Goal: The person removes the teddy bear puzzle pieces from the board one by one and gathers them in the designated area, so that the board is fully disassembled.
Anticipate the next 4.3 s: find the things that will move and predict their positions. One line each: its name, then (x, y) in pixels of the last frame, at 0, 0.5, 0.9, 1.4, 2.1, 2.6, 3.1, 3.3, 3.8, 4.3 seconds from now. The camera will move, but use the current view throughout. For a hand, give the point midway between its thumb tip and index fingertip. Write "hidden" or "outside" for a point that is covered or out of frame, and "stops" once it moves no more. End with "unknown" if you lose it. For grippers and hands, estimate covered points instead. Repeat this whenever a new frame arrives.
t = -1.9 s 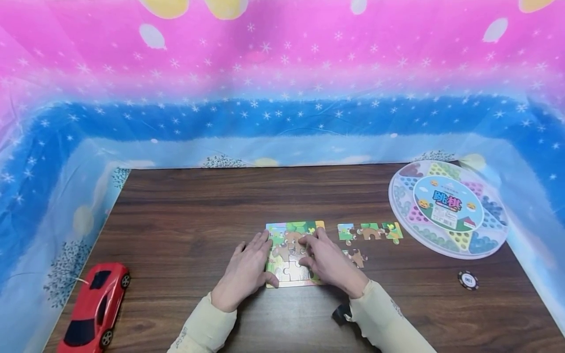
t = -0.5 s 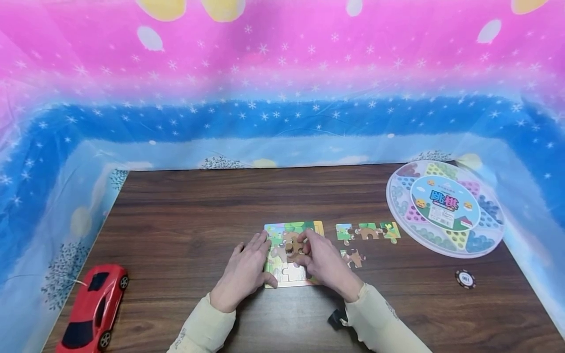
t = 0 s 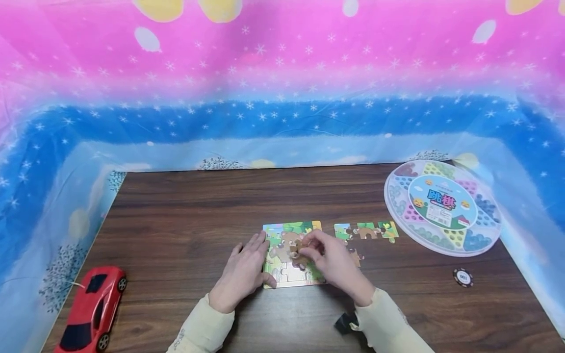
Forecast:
brown bear-face puzzle piece: (298, 250) (371, 243) (377, 254) stops
right hand: (296, 246) (362, 236) (368, 241) (366, 242) (364, 244) (365, 244) (346, 239) (329, 242) (302, 248) (301, 250)

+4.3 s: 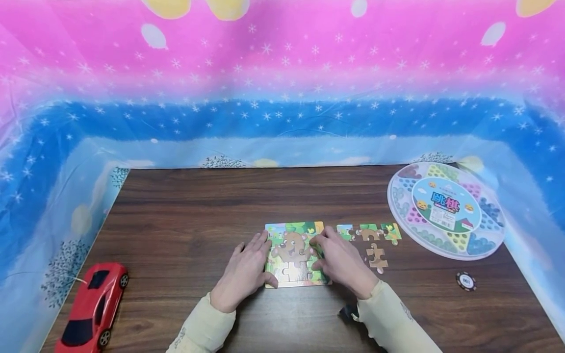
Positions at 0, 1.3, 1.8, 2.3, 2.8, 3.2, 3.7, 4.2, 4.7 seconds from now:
green and brown bear-paw puzzle piece: (314, 249) (313, 250) (309, 251) (335, 244) (401, 241) (403, 255) stops
right hand: (303, 251) (306, 249) (301, 246) (328, 236) (392, 233) (397, 244) (397, 247) (392, 246) (392, 245)

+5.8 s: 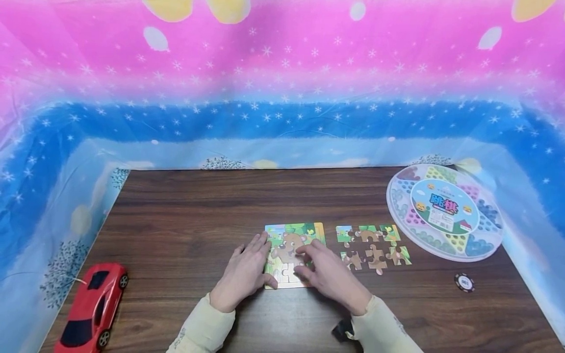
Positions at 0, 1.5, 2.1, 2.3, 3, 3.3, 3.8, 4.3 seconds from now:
light green bear-foot corner puzzle piece: (278, 273) (280, 268) (289, 265) (324, 259) (357, 285) stops
right hand: (289, 256) (276, 268) (291, 257) (322, 252) (353, 272) (354, 273) (353, 273) (351, 269)

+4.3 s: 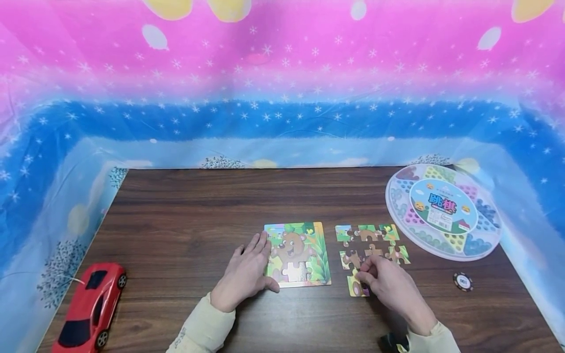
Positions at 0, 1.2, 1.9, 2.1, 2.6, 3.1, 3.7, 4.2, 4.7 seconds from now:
pink and brown bear-belly puzzle piece: (296, 274) (296, 274) (295, 272) (296, 272) (297, 272) (295, 268) (363, 273) (382, 284) (384, 284)
right hand: (350, 268) (292, 263) (292, 266) (292, 266) (293, 266) (293, 266) (359, 263) (378, 271) (380, 271)

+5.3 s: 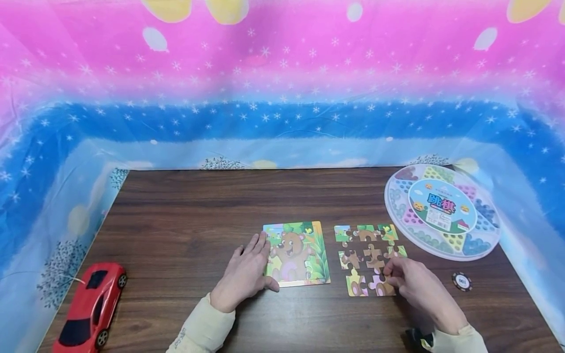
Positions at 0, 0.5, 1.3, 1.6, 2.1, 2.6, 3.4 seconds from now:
right hand: (377, 272) (371, 265) (304, 258) stops

